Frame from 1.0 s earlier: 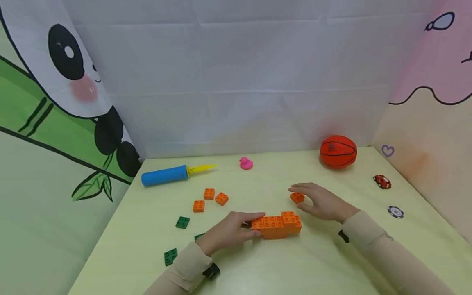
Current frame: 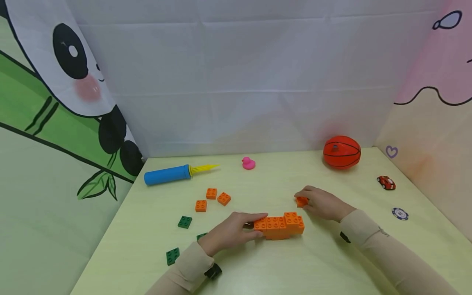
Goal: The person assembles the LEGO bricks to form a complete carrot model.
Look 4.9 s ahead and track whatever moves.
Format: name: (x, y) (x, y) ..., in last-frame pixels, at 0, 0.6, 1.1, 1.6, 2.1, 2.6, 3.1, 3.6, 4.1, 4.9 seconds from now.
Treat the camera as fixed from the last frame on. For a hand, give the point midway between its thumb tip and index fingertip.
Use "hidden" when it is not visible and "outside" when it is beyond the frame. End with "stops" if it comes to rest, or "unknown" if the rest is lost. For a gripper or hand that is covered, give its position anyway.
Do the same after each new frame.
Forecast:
orange square brick: (302, 201) (285, 205) (281, 213) (279, 217) stops
orange square brick: (201, 206) (201, 206) (201, 206) (201, 206) (201, 206) (201, 206) (201, 206) (202, 207) (221, 205) (263, 217)
left hand: (259, 223) (260, 224) (260, 224) (260, 224) (260, 224) (260, 223) (212, 204) (198, 207) (220, 206) (262, 215)
right hand: (292, 202) (277, 205) (273, 213) (271, 216) (272, 216) (271, 218) (271, 217) (279, 218) stops

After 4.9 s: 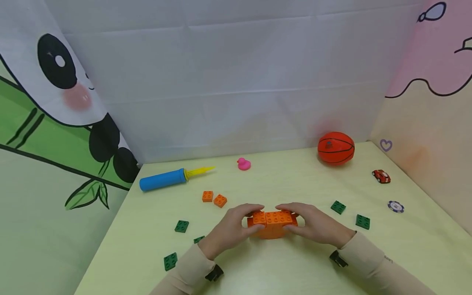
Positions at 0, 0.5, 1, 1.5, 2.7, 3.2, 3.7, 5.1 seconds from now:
orange square brick: (220, 201) (220, 201) (220, 201) (221, 198) (269, 209) (274, 211) stops
left hand: (258, 216) (258, 216) (257, 213) (221, 196) (269, 206) (274, 209) (276, 210) (204, 198)

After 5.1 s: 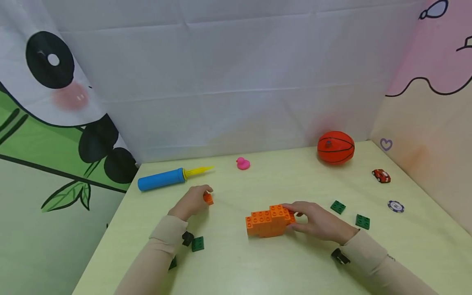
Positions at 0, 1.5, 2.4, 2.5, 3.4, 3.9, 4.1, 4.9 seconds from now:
orange square brick: (209, 198) (263, 212) stops
green square plate: (198, 243) (198, 243) (198, 243) (198, 243) (239, 212) (254, 210) stops
left hand: (203, 197) (260, 209) (212, 231) (207, 237) (238, 208) (253, 208) (253, 208) (244, 208)

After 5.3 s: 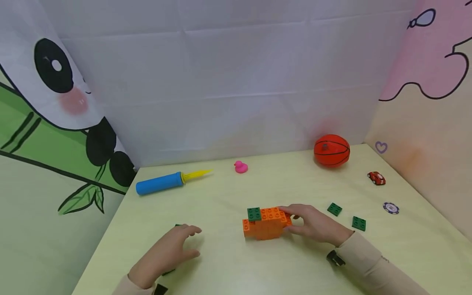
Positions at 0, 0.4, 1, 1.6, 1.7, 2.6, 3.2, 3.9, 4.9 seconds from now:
green square plate: (166, 259) (166, 259) (166, 262) (201, 236) (217, 227) (266, 210) stops
green square plate: (358, 224) (358, 224) (358, 224) (358, 224) (358, 224) (358, 224) (358, 224) (358, 224) (330, 209)
left hand: (196, 242) (181, 254) (175, 259) (206, 228) (221, 220) (267, 209) (264, 207) (249, 209) (249, 210)
right hand: (274, 217) (273, 217) (273, 217) (273, 217) (273, 217) (272, 218) (272, 217) (278, 215) (313, 206)

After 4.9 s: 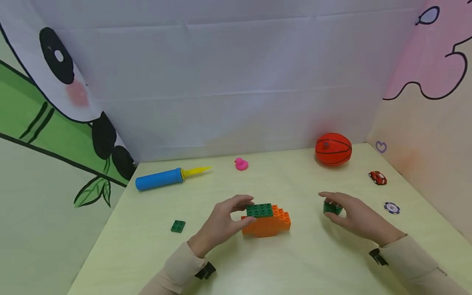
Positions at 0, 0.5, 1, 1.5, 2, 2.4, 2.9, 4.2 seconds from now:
green square plate: (331, 208) (280, 207) stops
green square plate: (336, 207) (336, 207) (336, 207) (336, 207) (338, 211) (337, 207) (300, 199) (284, 202)
right hand: (314, 204) (267, 204) (265, 203) (286, 203) (326, 212) (322, 207) (287, 199) (269, 202)

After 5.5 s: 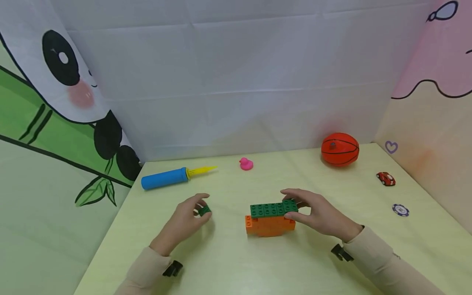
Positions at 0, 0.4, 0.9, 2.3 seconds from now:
green square plate: (257, 211) (257, 211) (257, 211) (256, 197)
green square plate: (271, 210) (271, 210) (271, 210) (267, 195)
green square plate: (281, 210) (281, 210) (281, 210) (279, 195)
green square plate: (291, 206) (291, 206) (291, 206) (285, 190)
green square plate: (204, 211) (249, 208) (250, 209) (250, 194)
left hand: (205, 204) (248, 205) (252, 206) (245, 215)

